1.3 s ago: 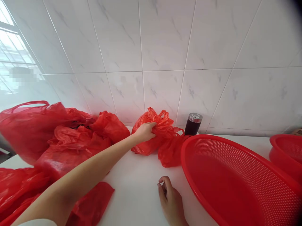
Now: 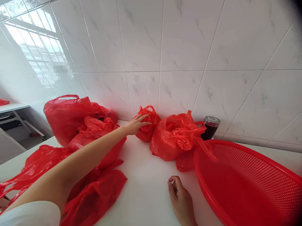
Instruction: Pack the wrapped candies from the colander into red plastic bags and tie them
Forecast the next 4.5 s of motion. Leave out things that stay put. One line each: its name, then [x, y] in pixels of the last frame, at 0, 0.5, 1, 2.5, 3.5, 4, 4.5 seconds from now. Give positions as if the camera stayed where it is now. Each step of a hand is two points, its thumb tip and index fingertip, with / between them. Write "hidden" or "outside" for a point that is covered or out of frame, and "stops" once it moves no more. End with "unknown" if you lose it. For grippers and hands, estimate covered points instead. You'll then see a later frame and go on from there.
full knotted red plastic bag: [174, 136] [174, 136] [174, 136] [174, 136] [172, 124] [175, 131] [175, 131]
medium filled red plastic bag: [97, 137] [97, 137] [106, 148] [121, 124] stops
flat red plastic bag: [40, 163] [40, 163] [40, 163] [36, 152] [80, 160] [67, 166] [56, 171]
left hand: [140, 130]/[151, 124] [79, 138]/[77, 122] [111, 129]/[110, 127] [69, 133]/[67, 133] [193, 131]/[195, 127] [180, 133]/[197, 128] [63, 167]/[62, 163]

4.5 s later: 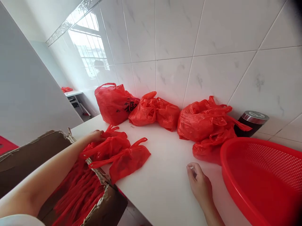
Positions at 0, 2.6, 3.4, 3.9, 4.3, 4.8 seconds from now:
red plastic colander: [264, 182] [264, 182] outside hidden hidden hidden
thin red plastic bag: [210, 148] [210, 148] [210, 148] [208, 143] [206, 141] [203, 127]
left hand: [108, 134]/[107, 131] [196, 176]/[197, 165] outside/[297, 186] unknown

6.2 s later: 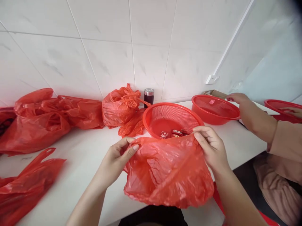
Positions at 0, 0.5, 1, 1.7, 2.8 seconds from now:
thin red plastic bag: [168, 171] [149, 164] [151, 167] [146, 178] hidden
left hand: [139, 144]/[138, 147] [130, 142]/[128, 136] [143, 168]/[151, 165] [116, 169]/[117, 170] unknown
right hand: [195, 133]/[193, 131] [172, 177]/[162, 177] [171, 180]/[156, 171] [167, 137]/[155, 130] [172, 145]/[168, 141]

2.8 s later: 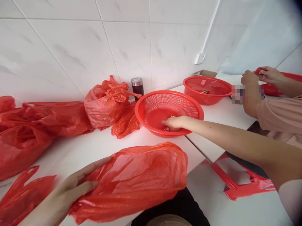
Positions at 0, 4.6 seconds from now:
right hand: [170, 134]/[166, 130] [112, 128]/[100, 128]

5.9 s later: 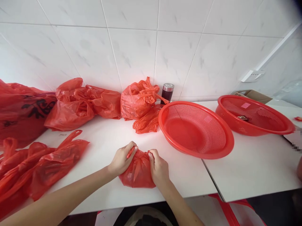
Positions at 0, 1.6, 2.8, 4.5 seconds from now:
thin red plastic bag: [138, 169] [147, 163] [21, 181] [103, 153]
thin red plastic bag: [147, 121] [147, 121] [147, 121] [136, 156]
left hand: [135, 147]/[135, 153] [129, 136]/[132, 134] [100, 153]/[102, 151] [88, 103]/[81, 91]
right hand: [152, 154]/[147, 155] [179, 164]/[175, 168] [170, 165]/[173, 165] [144, 169]/[140, 166]

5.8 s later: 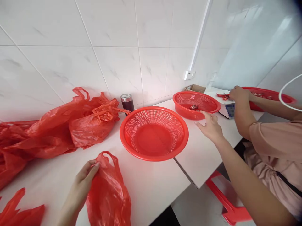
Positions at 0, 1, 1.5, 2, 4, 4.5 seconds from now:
red plastic colander: [196, 105] [173, 102] [155, 150] [157, 132] stops
thin red plastic bag: [108, 191] [153, 183] [139, 188] [113, 196] hidden hidden
left hand: [101, 164]/[100, 166] [149, 141]/[151, 139] unknown
right hand: [196, 123]/[202, 113] [212, 121]/[216, 115] [187, 169]/[187, 164] [130, 223]/[128, 188] [145, 174]/[138, 176] [147, 139]/[142, 137]

